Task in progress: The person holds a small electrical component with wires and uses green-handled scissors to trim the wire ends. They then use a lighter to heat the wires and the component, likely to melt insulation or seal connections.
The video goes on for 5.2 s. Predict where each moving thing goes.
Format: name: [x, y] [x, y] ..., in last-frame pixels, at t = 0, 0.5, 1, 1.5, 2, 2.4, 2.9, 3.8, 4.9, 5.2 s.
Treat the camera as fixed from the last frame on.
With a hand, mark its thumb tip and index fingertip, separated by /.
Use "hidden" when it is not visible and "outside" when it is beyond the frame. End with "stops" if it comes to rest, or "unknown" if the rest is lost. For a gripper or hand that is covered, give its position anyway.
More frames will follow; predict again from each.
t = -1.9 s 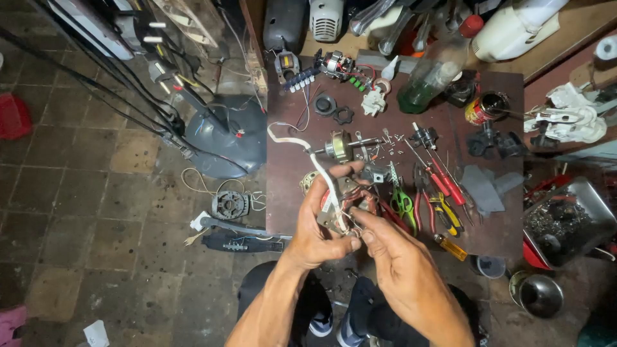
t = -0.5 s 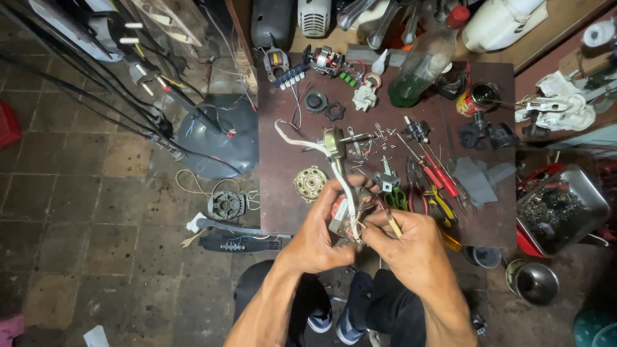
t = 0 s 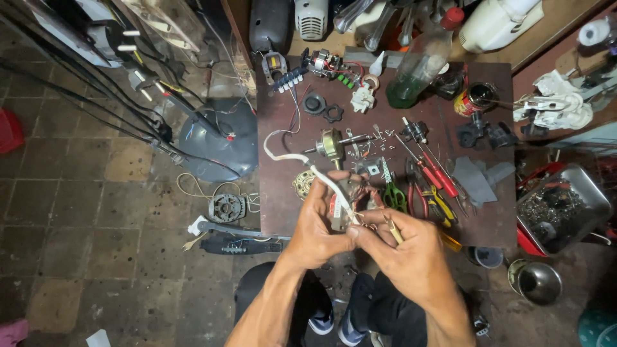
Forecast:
motor stator with copper coils and white cable: [349, 204] [355, 208] [371, 214] [370, 215] [356, 200] [325, 175] [337, 178] [342, 192] [353, 198] [353, 199]
green-handled scissors: [391, 188] [391, 188] [391, 188] [391, 188] [391, 188] [391, 188] [392, 187] [403, 223] [311, 261] [310, 260]
small wooden-handled blade tool: [394, 230] [400, 223] [418, 212] [426, 215] [444, 218] [423, 177] [436, 192] stops
left hand: [364, 234]/[348, 176] [369, 241]/[352, 186] [379, 241]/[351, 199] [377, 234]/[339, 205] [380, 225]/[325, 192] [342, 202]/[301, 169] [345, 207]/[308, 170] [350, 215]/[315, 187] [356, 223]/[329, 194] [353, 223]/[329, 192]
right hand: [353, 234]/[354, 219] [365, 225]/[363, 223] [373, 228]/[403, 225] [373, 228]/[400, 215] [443, 184]/[438, 181] [421, 185]/[422, 174] [404, 199]/[401, 197] [439, 250]/[441, 221] [418, 270]/[404, 244] [416, 270]/[405, 241]

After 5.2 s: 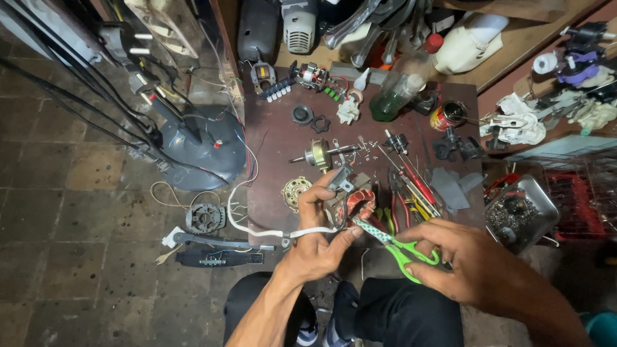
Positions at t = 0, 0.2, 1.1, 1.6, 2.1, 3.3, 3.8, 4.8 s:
motor stator with copper coils and white cable: [355, 204] [355, 204] [353, 203] [356, 204] [349, 203] [354, 219] [360, 219] [360, 216]
green-handled scissors: [396, 246] [395, 246] [394, 247] [393, 235] [420, 261] [416, 274] [404, 268] [383, 261]
left hand: [355, 227]/[332, 197] [356, 226]/[333, 197] [356, 228]/[330, 197] [358, 228]/[333, 197] [355, 234]/[322, 193] [357, 247]/[328, 204] [363, 246]/[335, 209] [359, 236]/[339, 203]
right hand: [411, 272]/[400, 244] [407, 269]/[397, 248] [408, 263]/[399, 250] [413, 256]/[400, 238] [438, 294]/[426, 261] [439, 308]/[425, 274] [421, 295]/[409, 265] [400, 286]/[390, 265]

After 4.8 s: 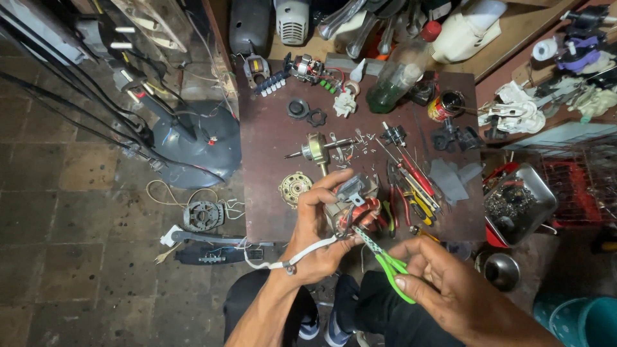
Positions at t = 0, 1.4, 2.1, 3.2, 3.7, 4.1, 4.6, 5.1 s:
motor stator with copper coils and white cable: [359, 213] [342, 199] [351, 204] [352, 203] [354, 204] [347, 198] [344, 195] [327, 180]
green-handled scissors: [384, 258] [384, 193] [389, 193] stops
left hand: [358, 233]/[336, 201] [356, 223]/[319, 184] [360, 230]/[341, 190] [357, 231]/[334, 189] [365, 234]/[338, 190] [355, 231]/[324, 182] [353, 228]/[320, 176] [339, 209]/[300, 168]
right hand: [401, 282]/[390, 260] [385, 214]/[383, 203] [367, 219]/[371, 225] [360, 225]/[357, 216] [364, 221]/[355, 219] [384, 226]/[377, 223] [364, 221]/[363, 213] [410, 213]/[408, 208]

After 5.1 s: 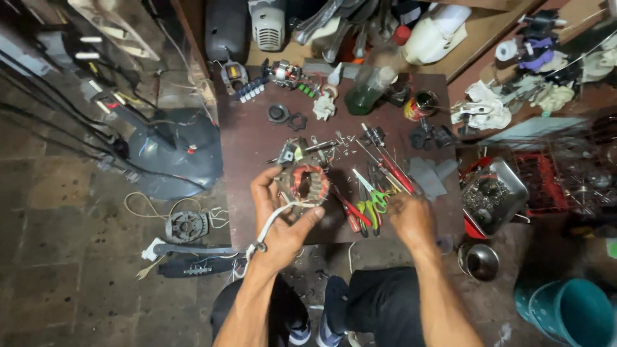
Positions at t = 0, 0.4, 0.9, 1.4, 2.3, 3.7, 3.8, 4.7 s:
green-handled scissors: [373, 194] [376, 197] [386, 199] [350, 217] [347, 208] [355, 213] stops
left hand: [320, 211]/[280, 173] [327, 206]/[283, 171] [322, 203]/[277, 169] [318, 199]/[271, 168] [329, 199]/[288, 171] [317, 202]/[273, 168] stops
right hand: [390, 212]/[389, 207] [385, 213]/[383, 203] [387, 215]/[388, 205] [359, 232]/[363, 214] [348, 221]/[354, 207] [355, 232]/[357, 222] stops

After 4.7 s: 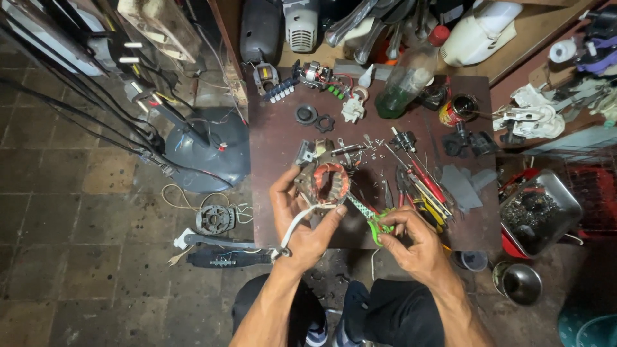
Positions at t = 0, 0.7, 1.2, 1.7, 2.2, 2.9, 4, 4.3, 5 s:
motor stator with copper coils and white cable: [327, 183] [336, 192] [341, 198] [328, 185] [328, 189] [331, 193] [322, 186] [326, 187] [332, 189]
green-handled scissors: [374, 220] [377, 216] [378, 221] [389, 221] [383, 215] [387, 215] [446, 197] [407, 197] [400, 187]
left hand: [342, 208]/[299, 171] [341, 211]/[324, 181] [339, 213]/[337, 185] [340, 210]/[305, 171] [339, 212]/[310, 172] [341, 215]/[320, 175] [335, 210]/[298, 166] [338, 217]/[299, 169] [340, 223]/[313, 169]
right hand: [381, 236]/[382, 225] [384, 233]/[386, 220] [384, 240]/[388, 227] [399, 241]/[399, 225] [394, 233]/[396, 220] [401, 237]/[402, 226] [456, 223]/[460, 206] [410, 214]/[413, 204] [401, 204]/[399, 200]

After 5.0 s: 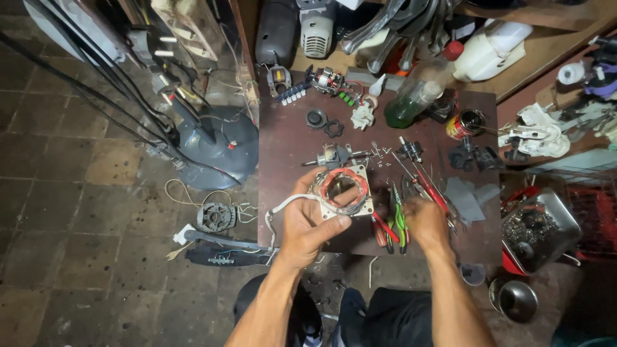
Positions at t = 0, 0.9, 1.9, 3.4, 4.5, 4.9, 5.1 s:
motor stator with copper coils and white cable: [344, 191] [340, 187] [259, 178] [331, 252] [336, 263] stops
orange lighter: [431, 260] [431, 260] [431, 260] [414, 320] [381, 311] stops
left hand: [350, 225]/[326, 171] [349, 215]/[318, 169] [270, 192]/[239, 178] [302, 259]/[331, 240] [304, 260]/[322, 228] [303, 264]/[320, 228] [307, 261]/[320, 228]
right hand: [405, 212]/[403, 208] [368, 210]/[382, 199] [349, 198]/[350, 200] [411, 298]/[405, 264] [370, 300]/[374, 287] [362, 298]/[369, 284] [360, 295]/[365, 281]

